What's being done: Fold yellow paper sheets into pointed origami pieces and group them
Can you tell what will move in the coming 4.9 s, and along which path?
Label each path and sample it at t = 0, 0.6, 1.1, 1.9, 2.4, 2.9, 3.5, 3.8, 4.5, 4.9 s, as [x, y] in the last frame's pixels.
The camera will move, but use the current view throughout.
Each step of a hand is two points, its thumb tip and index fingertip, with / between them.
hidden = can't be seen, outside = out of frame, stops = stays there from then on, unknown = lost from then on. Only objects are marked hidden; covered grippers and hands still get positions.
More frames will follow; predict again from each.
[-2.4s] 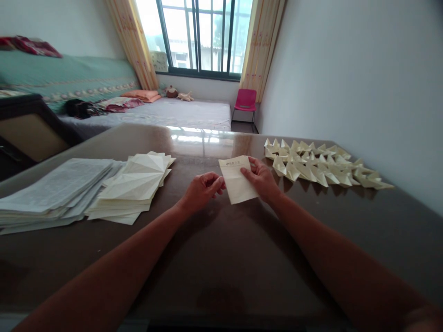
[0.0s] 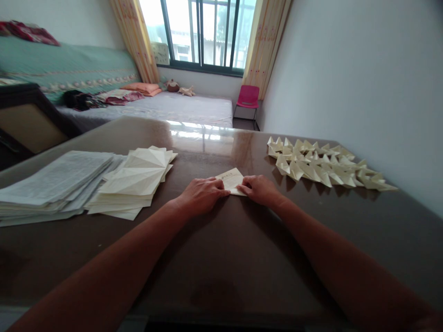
small folded yellow paper: [232, 182] [230, 181] [236, 183] [230, 180] [233, 192] [232, 189] stops
left hand: [221, 196]/[231, 195] [223, 198]/[235, 194] [223, 198]/[236, 194] [218, 190]/[223, 188] [227, 207]/[233, 208] [230, 194]/[223, 200] [229, 192]/[221, 198] [229, 192]/[222, 197] [229, 193]/[223, 196] [227, 193]/[223, 189]

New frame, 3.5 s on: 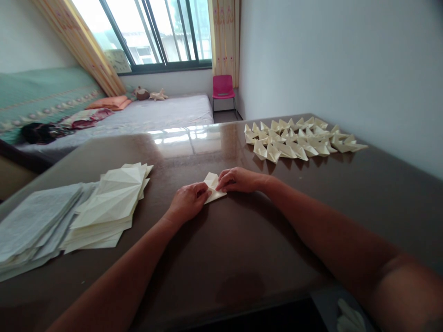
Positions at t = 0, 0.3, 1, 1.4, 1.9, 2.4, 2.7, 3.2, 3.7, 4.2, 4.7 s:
left hand: [210, 192]/[205, 199] [210, 192]/[205, 199] [211, 193]/[207, 197] [209, 193]/[205, 191] [212, 196]/[215, 196] [212, 205]/[216, 198] [211, 205]/[217, 199] [215, 197]/[215, 200] [205, 203]/[211, 190] [209, 208]/[214, 195] [211, 205]/[215, 201]
right hand: [224, 191]/[217, 192] [224, 191]/[217, 193] [224, 199]/[218, 195] [224, 199]/[218, 198] [224, 199]/[218, 198] [227, 207]/[225, 207] [227, 213]/[225, 211] [220, 192]/[219, 194] [219, 183]/[212, 186] [223, 206]/[215, 190] [225, 200]/[224, 197]

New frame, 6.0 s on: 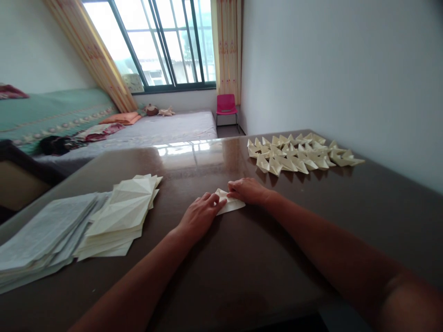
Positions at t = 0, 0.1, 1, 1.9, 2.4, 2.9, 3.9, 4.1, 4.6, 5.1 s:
small folded yellow paper: [226, 201] [227, 201] [223, 202] [211, 203] [210, 186] [218, 196] stops
left hand: [218, 210]/[228, 202] [218, 211]/[228, 203] [209, 212]/[211, 214] [211, 196]/[209, 196] [206, 187]/[202, 183] [210, 204]/[215, 204] [209, 198]/[211, 193] [213, 203]/[223, 196] [214, 207]/[223, 201] [204, 207]/[207, 208]
right hand: [228, 195]/[233, 192] [228, 194]/[231, 192] [231, 199]/[236, 193] [216, 198]/[218, 189] [216, 198]/[216, 194] [227, 200]/[225, 199] [231, 193]/[233, 191] [231, 193]/[233, 191] [229, 203]/[227, 204] [237, 195]/[237, 196]

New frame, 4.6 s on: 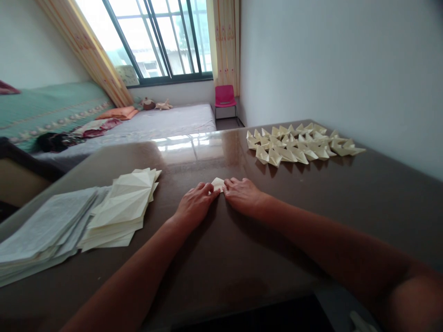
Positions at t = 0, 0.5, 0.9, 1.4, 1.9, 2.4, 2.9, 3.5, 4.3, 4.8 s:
left hand: [213, 199]/[222, 193] [203, 199]/[207, 200] [210, 194]/[214, 189] [219, 196]/[219, 197] [219, 197]/[224, 191] [218, 195]/[223, 183] [214, 191]/[212, 176] [216, 195]/[219, 176] [214, 200]/[225, 194] [214, 200]/[217, 202]
right hand: [228, 195]/[226, 196] [236, 187]/[236, 188] [230, 187]/[229, 186] [233, 197]/[231, 185] [233, 189]/[232, 190] [229, 186]/[229, 186] [228, 188]/[228, 187] [226, 189]/[226, 190] [221, 192]/[231, 203] [228, 180]/[227, 177]

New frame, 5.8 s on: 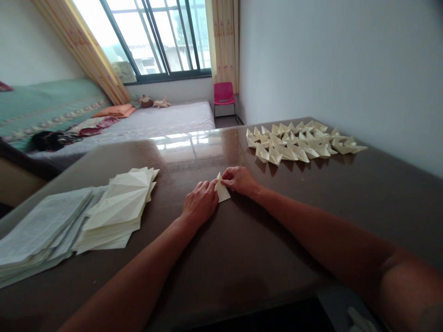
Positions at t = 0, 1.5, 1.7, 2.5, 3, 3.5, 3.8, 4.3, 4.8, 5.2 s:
small folded yellow paper: [221, 190] [222, 192] [222, 193] [217, 195] [220, 197] [217, 182] [216, 187] [221, 190] [215, 186] [217, 190]
left hand: [216, 192]/[219, 181] [220, 194]/[220, 175] [220, 195]/[222, 175] [217, 187]/[218, 181] [220, 189]/[220, 188] [206, 184]/[206, 186] [202, 182]/[206, 181] [216, 189]/[214, 173] [214, 186]/[206, 166] [210, 187]/[209, 172]
right hand: [222, 182]/[222, 181] [223, 181]/[219, 178] [222, 180]/[219, 176] [218, 179]/[218, 176] [218, 177]/[219, 179] [226, 174]/[229, 174] [227, 195]/[228, 189] [221, 193]/[214, 185] [217, 188]/[209, 177] [221, 186]/[216, 179]

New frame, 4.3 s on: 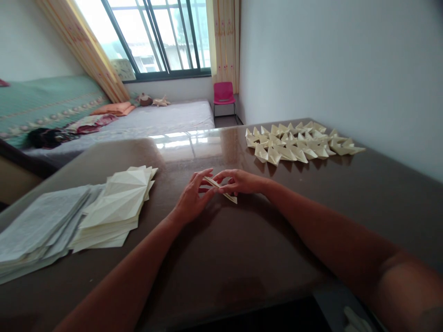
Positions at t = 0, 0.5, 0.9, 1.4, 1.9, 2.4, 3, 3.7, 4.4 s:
small folded yellow paper: [220, 189] [214, 185] [216, 189] [218, 192] [220, 191] [222, 193] stops
left hand: [215, 188]/[213, 172] [213, 185]/[206, 165] [208, 186]/[208, 171] [205, 195]/[209, 192] [211, 196]/[217, 196] [213, 196]/[219, 193] [213, 195]/[219, 194] [215, 200]/[213, 202] [213, 193]/[214, 194]
right hand: [220, 192]/[213, 183] [216, 187]/[207, 176] [220, 185]/[215, 178] [230, 188]/[224, 189] [231, 182]/[224, 186] [221, 176]/[222, 182] [222, 181]/[224, 176] [227, 205]/[222, 194] [227, 190]/[228, 193]

